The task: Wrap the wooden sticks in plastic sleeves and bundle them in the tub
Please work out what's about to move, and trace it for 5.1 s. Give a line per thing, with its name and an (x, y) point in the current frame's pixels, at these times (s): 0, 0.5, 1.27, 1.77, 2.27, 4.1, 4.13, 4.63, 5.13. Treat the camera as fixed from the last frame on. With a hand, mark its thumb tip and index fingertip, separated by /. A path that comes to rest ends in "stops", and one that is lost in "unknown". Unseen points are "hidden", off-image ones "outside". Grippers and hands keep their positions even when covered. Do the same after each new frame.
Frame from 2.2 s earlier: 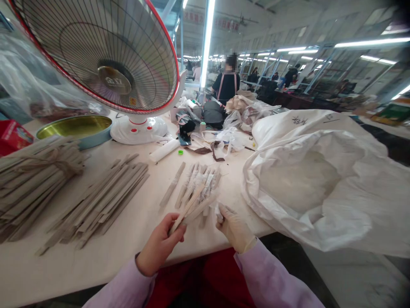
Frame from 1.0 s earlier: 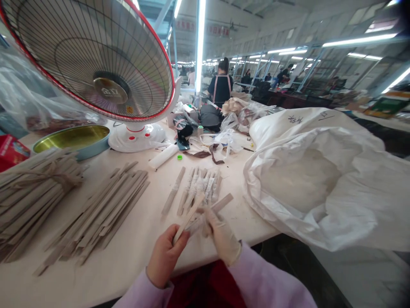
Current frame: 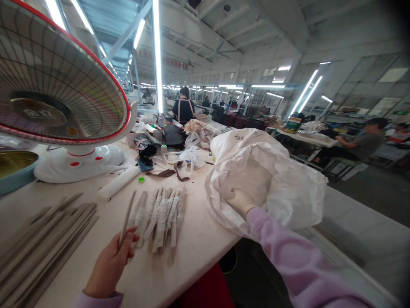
flat wooden stick: (127, 221) (170, 219) (153, 223) (139, 216) hidden (146, 219) (146, 217) (135, 221) (135, 221)
clear plastic sleeve: hidden (223, 194) (167, 227) (154, 253) (160, 221) (145, 220) (144, 220) (135, 219) (135, 219)
clear plastic sleeve: hidden hidden hidden (192, 251) (180, 231) (169, 235) (170, 236) (162, 242) (176, 233)
left hand: (133, 234)/(135, 231) (171, 235)/(176, 231) (164, 225)/(159, 234) (143, 228)/(148, 233) unknown
right hand: (230, 197)/(232, 193) (222, 199)/(225, 205) (162, 270)/(157, 258) (181, 252)/(173, 258) (171, 232)/(178, 239) (166, 222)/(167, 224) (168, 221)/(168, 221) (172, 227)/(158, 230) (164, 244)/(164, 246)

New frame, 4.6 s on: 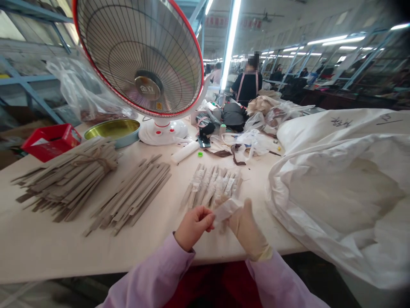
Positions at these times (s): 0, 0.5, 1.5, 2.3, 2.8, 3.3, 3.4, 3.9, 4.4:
flat wooden stick: hidden hidden (213, 216) (219, 216) (223, 209) (200, 183) (205, 181) hidden hidden
clear plastic sleeve: (225, 210) (237, 208) (234, 203) (227, 212) (217, 213) (201, 182) (205, 179) hidden hidden
left hand: (220, 217)/(215, 223) (155, 195)/(157, 196) (202, 229)/(193, 230) (209, 222)/(201, 231) (209, 219)/(204, 228) (201, 188)/(197, 184) (208, 185)/(205, 180) (307, 196)/(307, 200) (352, 210)/(341, 202)
right hand: (238, 202)/(221, 199) (225, 212)/(224, 214) (239, 197)/(237, 200) (239, 197)/(223, 203) (235, 196)/(218, 203) (317, 190)/(303, 187) (359, 191)/(343, 188) (342, 202)/(350, 199) (376, 189)/(373, 192)

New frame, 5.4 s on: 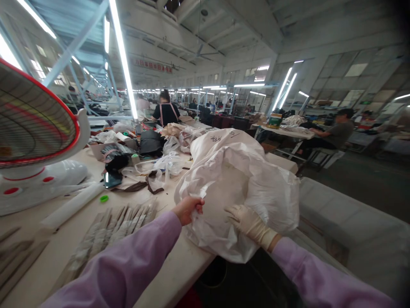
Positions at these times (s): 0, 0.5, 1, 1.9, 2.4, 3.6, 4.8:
bunch of clear plastic sleeves: (199, 204) (181, 206) (140, 258) outside outside outside hidden
left hand: (204, 201)/(204, 200) (189, 198)/(192, 200) (151, 244)/(143, 265) outside outside outside (208, 244)/(217, 238)
right hand: (229, 217)/(225, 209) (224, 201)/(223, 190) (131, 285)/(131, 269) unknown

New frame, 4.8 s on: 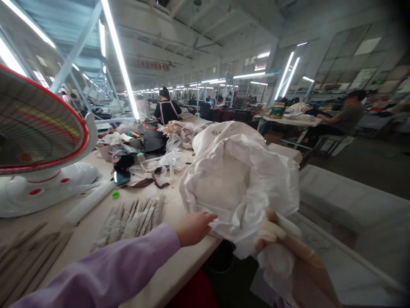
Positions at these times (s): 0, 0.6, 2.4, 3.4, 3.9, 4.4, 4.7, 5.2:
bunch of clear plastic sleeves: hidden (286, 231) outside outside (130, 269) (115, 297) outside (140, 272)
left hand: (212, 227)/(219, 221) (223, 189)/(226, 187) (60, 225)/(64, 231) (60, 237)/(60, 241) (41, 246)/(49, 239) (113, 252)/(120, 253) (112, 234)/(121, 234) (121, 249)/(130, 255)

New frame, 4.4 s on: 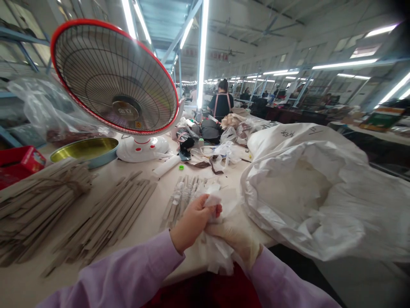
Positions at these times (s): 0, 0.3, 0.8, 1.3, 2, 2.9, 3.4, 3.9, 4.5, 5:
bunch of clear plastic sleeves: (219, 233) (234, 254) (233, 225) (233, 226) (232, 224) (250, 211) (238, 222) (234, 218) (221, 230) (244, 207)
left hand: (219, 202)/(220, 206) (201, 191)/(204, 193) (220, 203)/(221, 210) (220, 202)/(215, 204) (222, 204)/(216, 208) (218, 187)/(219, 185) (229, 201)/(225, 211) (224, 194)/(225, 199) (214, 188)/(218, 193) (157, 204)/(155, 200)
right hand: (205, 225)/(200, 224) (228, 244)/(226, 254) (221, 220)/(215, 221) (227, 215)/(220, 213) (228, 217)/(222, 226) (240, 207)/(236, 203) (224, 215)/(222, 228) unknown

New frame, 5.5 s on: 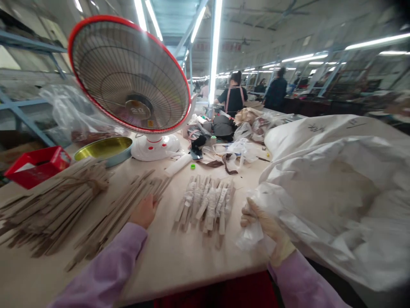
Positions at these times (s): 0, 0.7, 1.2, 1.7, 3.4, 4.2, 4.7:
flat wooden stick: hidden (205, 226) (201, 229) (203, 224) (213, 205) (229, 230) (224, 229)
bunch of clear plastic sleeves: (262, 213) (255, 208) (254, 205) (252, 207) hidden (257, 205) (260, 211)
left hand: (160, 202)/(159, 204) (207, 238)/(205, 247) (203, 241)/(202, 251) (209, 235)/(205, 242) (215, 212)/(213, 218) (229, 237)/(229, 250) (223, 234)/(224, 251)

